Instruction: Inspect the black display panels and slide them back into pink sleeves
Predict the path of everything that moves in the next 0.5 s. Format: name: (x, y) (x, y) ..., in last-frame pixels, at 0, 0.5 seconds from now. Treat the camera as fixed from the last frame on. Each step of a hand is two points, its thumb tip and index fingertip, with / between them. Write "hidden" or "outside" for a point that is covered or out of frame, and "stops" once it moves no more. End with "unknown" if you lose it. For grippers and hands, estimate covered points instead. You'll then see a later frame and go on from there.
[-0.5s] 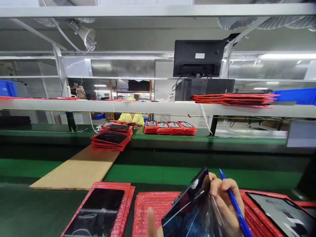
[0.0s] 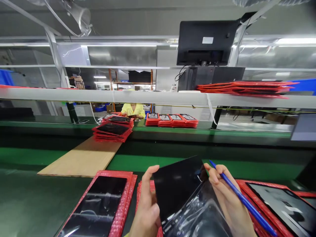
black display panel with protective film: (187, 201) (181, 205)
blue pen: (242, 199) (235, 188)
left hand: (159, 200)/(154, 164) (156, 171)/(152, 157)
right hand: (213, 177)/(218, 176) (211, 172)/(217, 167)

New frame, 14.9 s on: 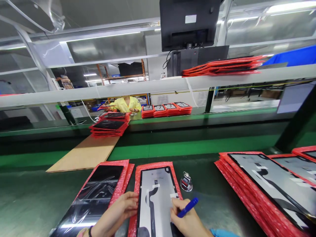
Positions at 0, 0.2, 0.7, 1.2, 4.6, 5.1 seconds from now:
black display panel with protective film: (158, 203) (158, 203) (166, 195) (159, 153) (167, 126) (135, 134)
blue pen: (187, 209) (186, 208) (204, 202) (218, 165) (201, 163) (184, 174)
left hand: (137, 204)/(139, 196) (138, 202)/(139, 195) (158, 190)/(157, 175) (145, 144)/(141, 134) unknown
right hand: (172, 214)/(180, 216) (172, 213)/(180, 217) (183, 185)/(179, 200) (190, 148)/(182, 150) (178, 156)/(171, 139) (165, 170)/(171, 141)

